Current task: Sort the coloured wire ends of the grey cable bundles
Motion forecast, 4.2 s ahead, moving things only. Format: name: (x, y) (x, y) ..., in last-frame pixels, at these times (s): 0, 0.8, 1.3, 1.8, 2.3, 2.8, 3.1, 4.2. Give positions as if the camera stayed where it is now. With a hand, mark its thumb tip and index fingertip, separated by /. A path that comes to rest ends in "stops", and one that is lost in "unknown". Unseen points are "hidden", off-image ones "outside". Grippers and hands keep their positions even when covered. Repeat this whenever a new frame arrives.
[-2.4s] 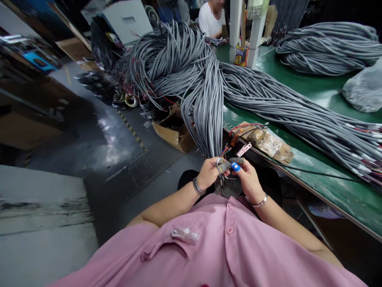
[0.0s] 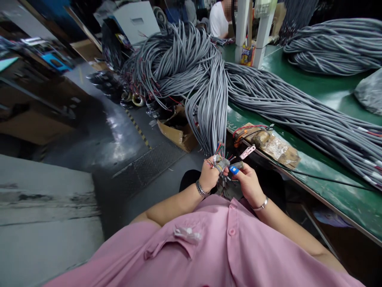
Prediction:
left hand: (228, 160)/(226, 165) (229, 160)/(226, 166) (239, 162)/(234, 168) (241, 163)/(234, 169) (237, 164)/(233, 169) (240, 161)/(235, 167) (239, 161)/(235, 167) (237, 160)/(234, 164)
right hand: (231, 168)/(232, 170) (236, 166)/(236, 166) (254, 148)/(245, 150) (255, 147)/(245, 151) (259, 147)/(247, 152) (257, 146)/(245, 151) (259, 146)/(247, 150) (255, 145)/(247, 150)

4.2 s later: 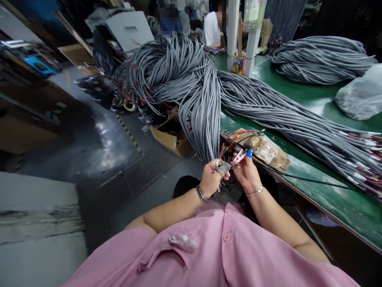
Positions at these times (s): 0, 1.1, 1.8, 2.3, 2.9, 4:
left hand: (229, 165)/(227, 169) (231, 179)/(226, 180) (228, 169)/(224, 173) (233, 168)/(228, 173) (228, 169)/(225, 173) (230, 168)/(226, 174)
right hand: (247, 150)/(240, 155) (230, 174)/(230, 172) (249, 156)/(237, 161) (249, 151)/(238, 156) (250, 160)/(235, 163) (251, 153)/(237, 159)

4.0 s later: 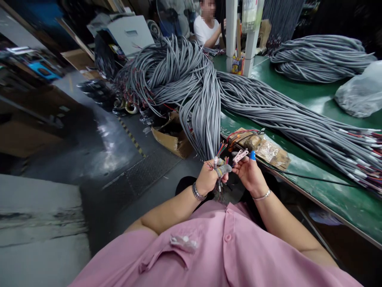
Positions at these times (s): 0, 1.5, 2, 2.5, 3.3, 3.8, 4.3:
right hand: (251, 152)/(238, 158) (233, 169)/(232, 169) (231, 169)/(232, 171) (249, 159)/(239, 164) (251, 151)/(241, 156) (246, 151)/(240, 157) (246, 149)/(235, 154)

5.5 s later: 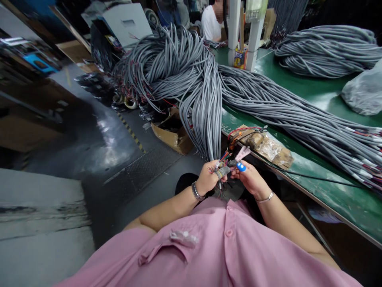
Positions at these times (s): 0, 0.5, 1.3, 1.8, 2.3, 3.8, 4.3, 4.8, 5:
grey cable bundle with coloured wire ends: (204, 112) (204, 114) (204, 114) (203, 113) (204, 113) (204, 113) (199, 115) (192, 123) (188, 116)
left hand: (229, 169)/(226, 174) (230, 173)/(227, 178) (231, 168)/(228, 174) (232, 165)/(230, 172) (237, 165)/(233, 171) (231, 165)/(229, 171) (211, 164)/(219, 164) (216, 175)/(219, 172) (218, 177)/(221, 170)
right hand: (237, 165)/(233, 167) (233, 170)/(232, 165) (232, 166)/(233, 168) (247, 155)/(239, 159) (249, 149)/(241, 154) (255, 151)/(241, 155) (250, 164)/(246, 164) (239, 177)/(236, 175) (227, 190)/(225, 186)

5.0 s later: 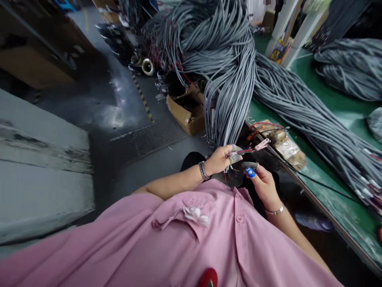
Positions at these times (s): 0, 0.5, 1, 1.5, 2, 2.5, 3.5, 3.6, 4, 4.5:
grey cable bundle with coloured wire ends: (232, 94) (225, 100) (225, 97) (229, 87) (234, 85) (241, 98) stops
single grey cable: hidden (233, 160) (241, 165) (244, 145) (265, 137) hidden hidden hidden hidden hidden
left hand: (243, 158)/(244, 154) (247, 166)/(253, 147) (253, 174)/(262, 151) (222, 147)/(236, 144) (235, 153)/(242, 150) (250, 172)/(246, 174) (252, 160)/(246, 163) (250, 156)/(246, 160) (248, 158)/(244, 163) (251, 162)/(244, 167)
right hand: (248, 171)/(245, 167) (238, 171)/(241, 162) (256, 176)/(254, 173) (269, 194)/(269, 189) (279, 209)/(278, 204) (258, 165)/(257, 169) (256, 158)/(255, 161) stops

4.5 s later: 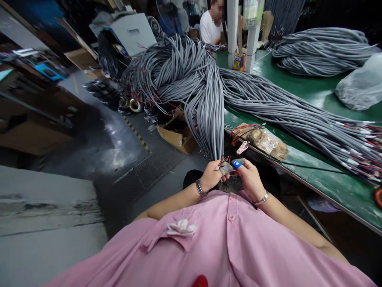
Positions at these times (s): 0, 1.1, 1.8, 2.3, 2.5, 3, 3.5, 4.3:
left hand: (232, 167)/(229, 173) (235, 165)/(229, 170) (237, 157)/(233, 161) (235, 158)/(233, 163) (236, 163)/(232, 169) (236, 159)/(234, 165) (237, 160)/(234, 165) (235, 156)/(232, 161)
right hand: (236, 162)/(236, 165) (246, 156)/(246, 160) (252, 143)/(242, 149) (254, 142)/(243, 148) (254, 143)/(242, 149) (252, 143)/(242, 148) (252, 142)/(242, 147) (251, 145)/(245, 151)

